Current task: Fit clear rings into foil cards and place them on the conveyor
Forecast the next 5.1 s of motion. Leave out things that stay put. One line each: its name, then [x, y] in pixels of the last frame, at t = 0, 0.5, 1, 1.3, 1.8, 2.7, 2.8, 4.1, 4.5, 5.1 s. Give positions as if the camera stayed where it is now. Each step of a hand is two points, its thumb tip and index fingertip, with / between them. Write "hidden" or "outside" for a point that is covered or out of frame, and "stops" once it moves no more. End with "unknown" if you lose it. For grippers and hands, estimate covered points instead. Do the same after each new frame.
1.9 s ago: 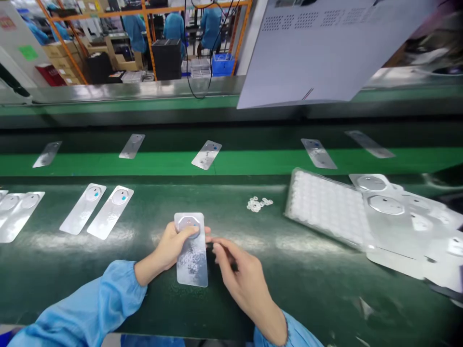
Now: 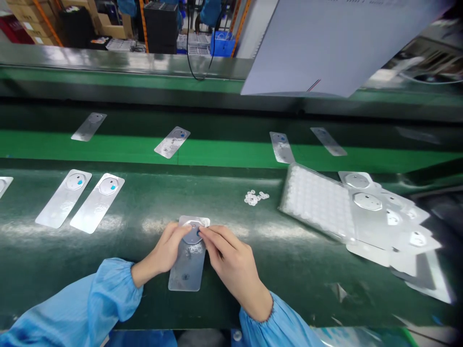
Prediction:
silver foil card: [189, 254] [189, 258] [242, 250] [247, 273] [199, 247] [184, 250] [184, 248] [159, 178] [119, 93] [119, 93]
silver foil card: [172, 142] [172, 142] [172, 142] [172, 142] [172, 142] [172, 142] [172, 142] [172, 142] [90, 131] [74, 121]
small clear ring: hidden hidden hidden [251, 204] [234, 218] [207, 229] [205, 231] hidden hidden hidden
left hand: [190, 224]/[193, 237] [192, 221]/[204, 231] [196, 220]/[205, 224] [195, 218]/[203, 225] [197, 226]/[200, 218] [206, 235]/[210, 231] [203, 235]/[209, 230] [179, 162]/[164, 153] [102, 123]/[97, 122] [104, 118]/[101, 122]
right hand: [207, 235]/[197, 231] [229, 231]/[227, 236] [393, 315]/[384, 304] [254, 203]/[248, 210] [237, 210]/[234, 223] [205, 231]/[205, 239] [205, 231]/[205, 240] [227, 222]/[225, 241] [224, 221]/[219, 239] [217, 222]/[208, 233]

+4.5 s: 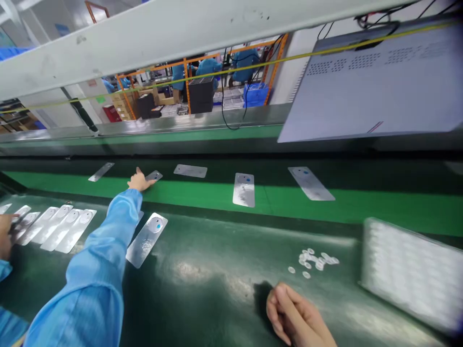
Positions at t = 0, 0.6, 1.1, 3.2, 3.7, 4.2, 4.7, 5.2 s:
silver foil card: [151, 179] [145, 178] [226, 304] [237, 307] [236, 309] [229, 311] [221, 313] [216, 314]
small clear ring: hidden hidden hidden hidden hidden hidden [245, 302] [238, 289]
left hand: [158, 172]/[155, 171] [162, 172]/[159, 173] [233, 270]/[232, 266] [225, 266]/[233, 273] [223, 267]/[228, 274] unknown
right hand: [274, 286]/[269, 309] [263, 285]/[254, 296] [227, 298]/[233, 323] outside outside/[282, 333] outside [244, 300]/[246, 314] [240, 291]/[241, 305]

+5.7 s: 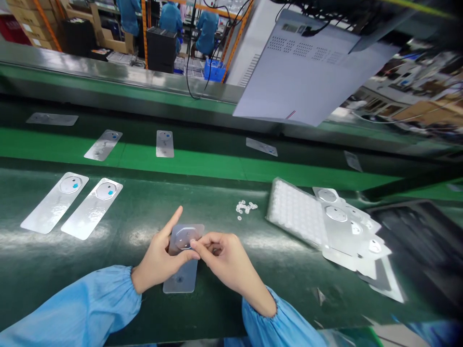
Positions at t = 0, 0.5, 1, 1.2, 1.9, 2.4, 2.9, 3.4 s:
left hand: [199, 253]/[179, 208] [193, 237]/[186, 212] [191, 231]/[186, 211] [189, 232]/[179, 208] [193, 236]/[199, 234] [195, 245]/[196, 222] [194, 245]/[171, 204] [196, 245]/[180, 209]
right hand: [191, 242]/[194, 256] [199, 239]/[197, 237] [195, 242]/[190, 235] [197, 239]/[190, 236] [198, 238]/[193, 238] [198, 235]/[198, 245] [196, 234]/[196, 244] [191, 235]/[206, 248]

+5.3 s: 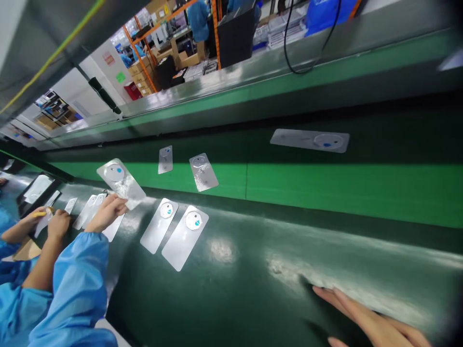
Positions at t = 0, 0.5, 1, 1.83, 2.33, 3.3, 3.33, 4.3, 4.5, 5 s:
silver foil card: [122, 183] [174, 226] stops
silver foil card: [166, 159] [166, 159] [199, 205] outside outside outside outside outside outside outside
left hand: [133, 203]/[117, 208] [153, 181]/[154, 183] unknown

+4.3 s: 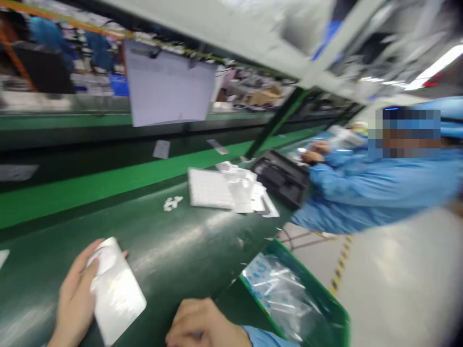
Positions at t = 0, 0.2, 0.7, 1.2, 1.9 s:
silver foil card: [116, 293] [117, 292] [111, 307] [114, 306] [116, 303]
small clear ring: hidden [144, 260] [125, 275] [124, 273] [122, 270]
right hand: [170, 337]/[167, 340] [144, 272]/[144, 280] [120, 278]/[129, 284] [122, 278]/[128, 291] [119, 274]/[130, 286]

